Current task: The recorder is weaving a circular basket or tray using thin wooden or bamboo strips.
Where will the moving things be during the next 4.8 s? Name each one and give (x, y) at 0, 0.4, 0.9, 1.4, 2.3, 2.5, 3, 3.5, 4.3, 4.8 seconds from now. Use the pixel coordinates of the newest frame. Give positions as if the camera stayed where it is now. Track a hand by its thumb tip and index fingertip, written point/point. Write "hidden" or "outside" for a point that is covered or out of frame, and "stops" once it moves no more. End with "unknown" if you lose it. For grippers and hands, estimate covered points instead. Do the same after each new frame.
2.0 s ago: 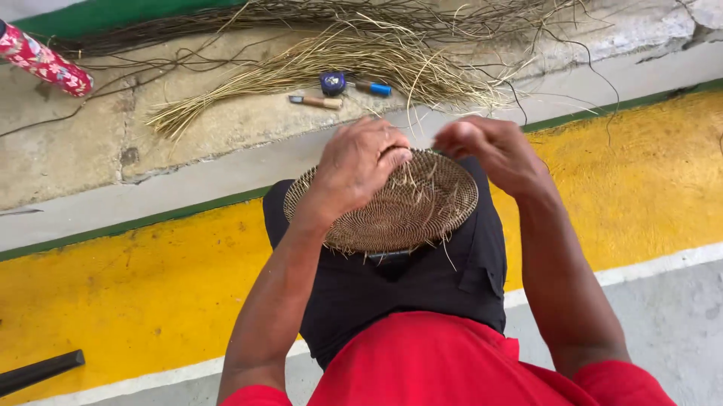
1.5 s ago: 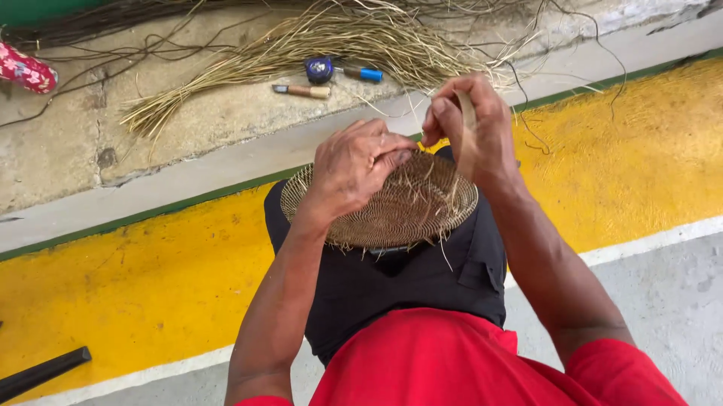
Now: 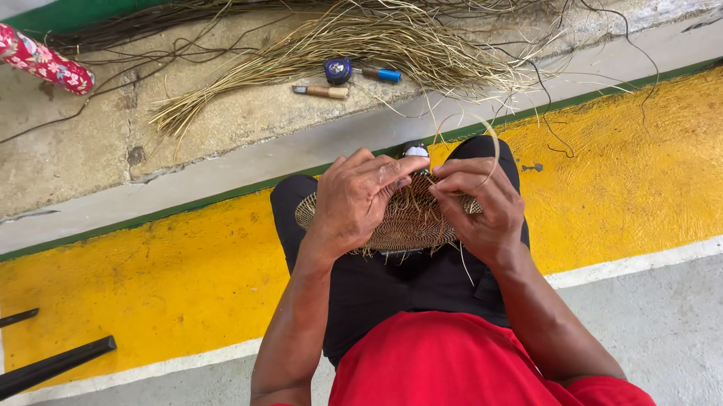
round woven basket: (393, 212) (402, 211) (409, 210) (403, 209) (406, 209) (408, 208) (399, 208) (406, 213) (406, 218) (413, 216)
thin pale weaving strip: (486, 124) (494, 174) (465, 167) (459, 174) (474, 91) (480, 61) (470, 85) (482, 172) (449, 189) (409, 129)
left hand: (391, 183)/(424, 157) (397, 193)/(432, 163) (413, 187)/(417, 159) (414, 181)/(409, 173) (409, 164)/(415, 147) (410, 164)/(418, 147) (410, 169)/(421, 148) (408, 180)/(429, 152) (405, 185)/(424, 166) (412, 184)/(429, 169)
right hand: (433, 190)/(443, 184) (450, 197)/(444, 181) (421, 171)/(411, 176) (420, 160)/(414, 162) unknown

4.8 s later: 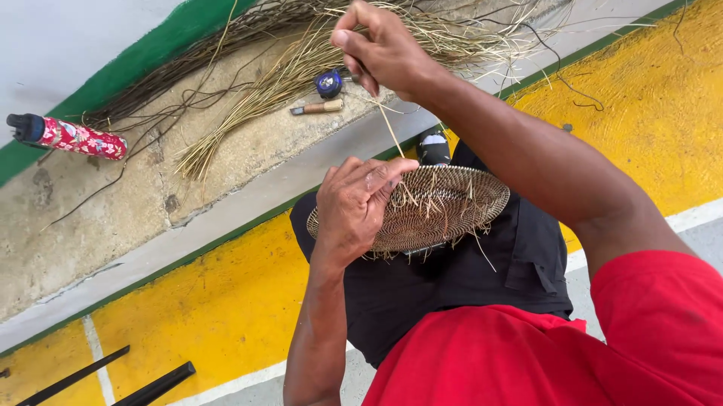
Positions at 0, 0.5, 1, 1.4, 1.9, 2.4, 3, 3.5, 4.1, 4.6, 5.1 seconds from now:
thin pale weaving strip: (390, 127) (400, 104) (413, 72) (420, 84) (425, 200) (412, 179) (384, 103) (393, 91) (408, 68) (423, 88) (422, 185)
left hand: (403, 180)/(416, 162) (395, 165)/(395, 146) (400, 170)/(403, 146) (400, 170)/(403, 143) (404, 174)/(415, 155) (402, 168)/(409, 153) (397, 163)/(405, 150) (397, 152)/(393, 135) (402, 161)/(402, 137) (400, 161)/(403, 133) (398, 166)/(409, 147)

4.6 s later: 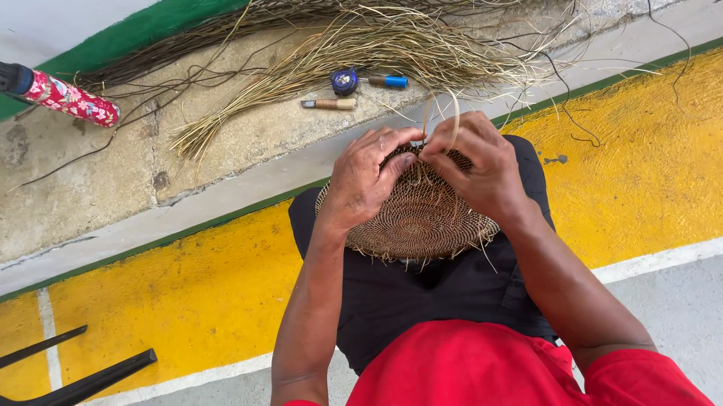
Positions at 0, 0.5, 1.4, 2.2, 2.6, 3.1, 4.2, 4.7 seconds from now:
round woven basket: (411, 202) (429, 204) (428, 203) (420, 202) (414, 204) (413, 203) (422, 205) (428, 204)
thin pale weaving strip: (446, 90) (437, 186) (403, 114) (416, 85) (424, 75) (433, 90) (402, 124) (403, 106)
left hand: (415, 160)/(421, 133) (413, 164)/(428, 146) (412, 157)/(420, 142) (412, 151)/(411, 131) (413, 154)/(415, 132) (412, 152)/(417, 129) (406, 159)/(414, 143) (410, 159)/(418, 147)
right hand: (426, 156)/(433, 147) (417, 147)/(402, 147) (393, 45)/(415, 66) (428, 126)/(428, 112) (425, 145)/(430, 133) (420, 151)/(423, 142) (417, 71)/(414, 79) (392, 51)/(419, 73)

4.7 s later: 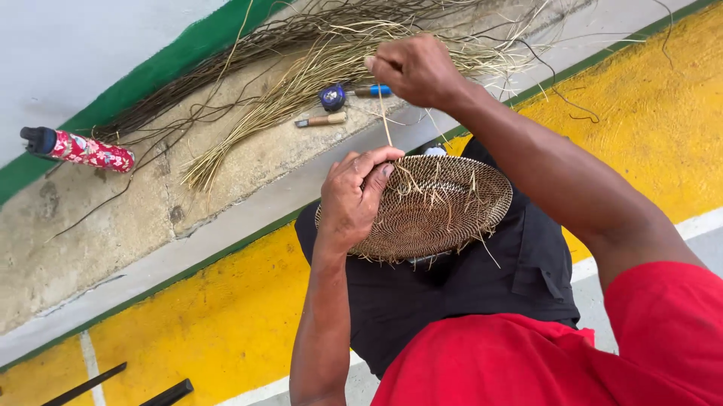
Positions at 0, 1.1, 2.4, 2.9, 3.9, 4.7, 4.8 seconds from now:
round woven basket: (415, 209) (399, 210) (393, 221) (393, 219) (400, 225) (397, 224) (397, 221)
thin pale weaving strip: (384, 117) (417, 103) (438, 106) (453, 119) (438, 180) (429, 134) (438, 138)
left hand: (392, 167)/(399, 155) (394, 152)/(390, 148) (400, 169)/(421, 150) (403, 173)/(428, 149) (409, 185)/(438, 173) (411, 173)/(421, 157) (411, 171)/(424, 155)
right hand: (369, 66)/(398, 84) (477, 162)/(467, 151) (452, 163)/(459, 149) (439, 170)/(448, 166) (433, 131)/(424, 133) (434, 60)/(438, 80) (480, 91)/(470, 94)

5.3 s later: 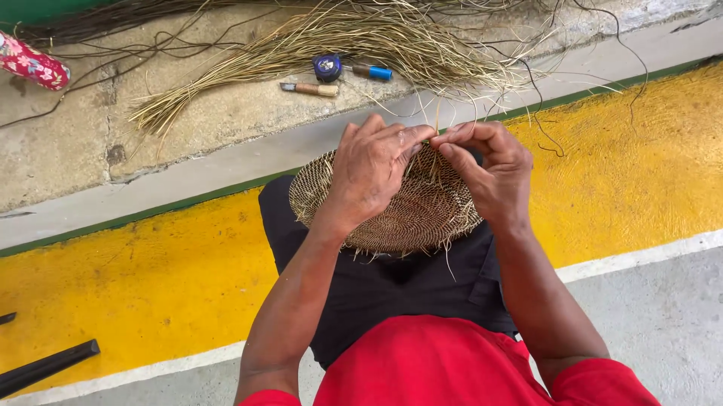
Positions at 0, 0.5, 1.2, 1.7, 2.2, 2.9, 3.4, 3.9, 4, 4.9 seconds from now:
round woven basket: (387, 197) (388, 199) (388, 197) (393, 207) (401, 211) (390, 205) (389, 206) (390, 205) (397, 207) (399, 204)
thin pale weaving strip: (454, 92) (467, 97) (471, 106) (464, 151) (442, 189) (469, 126) (470, 124) (454, 157) (455, 180) (416, 126)
left hand: (411, 152)/(433, 128) (433, 156)/(434, 138) (413, 142)/(425, 123) (422, 165)/(416, 161) (421, 178)/(412, 167) (413, 174)/(429, 149) (402, 174)/(431, 148) (404, 176)/(435, 150) (402, 179)/(437, 157) (412, 172)/(438, 154)
right hand: (446, 148)/(456, 137) (446, 152)/(458, 144) (446, 163)/(460, 159) (440, 175)/(443, 164) (440, 163)/(433, 161) (455, 173)/(469, 167) (455, 172)/(471, 162) (432, 184)/(437, 174) (439, 175)/(442, 165) (412, 78)/(424, 102)

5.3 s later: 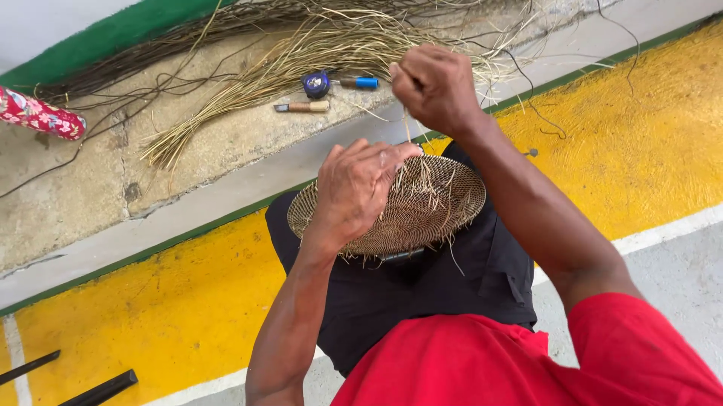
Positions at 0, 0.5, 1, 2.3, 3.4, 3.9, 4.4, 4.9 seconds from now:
thin pale weaving strip: (407, 127) (426, 104) (435, 107) (410, 119) (422, 114) (426, 100) (427, 115) (433, 129)
left hand: (400, 163)/(411, 155) (400, 165)/(412, 146) (400, 167)/(411, 144) (406, 177)/(422, 155) (391, 159)/(395, 138) (397, 162)/(405, 137) (398, 161)/(406, 133) (397, 170)/(406, 136)
right hand: (404, 69)/(419, 90) (437, 151)/(447, 134) (430, 154)/(438, 145) (408, 95)/(404, 102) (464, 86)/(451, 89) (423, 147)/(430, 137) (414, 158)/(422, 149) (417, 164)/(428, 155)

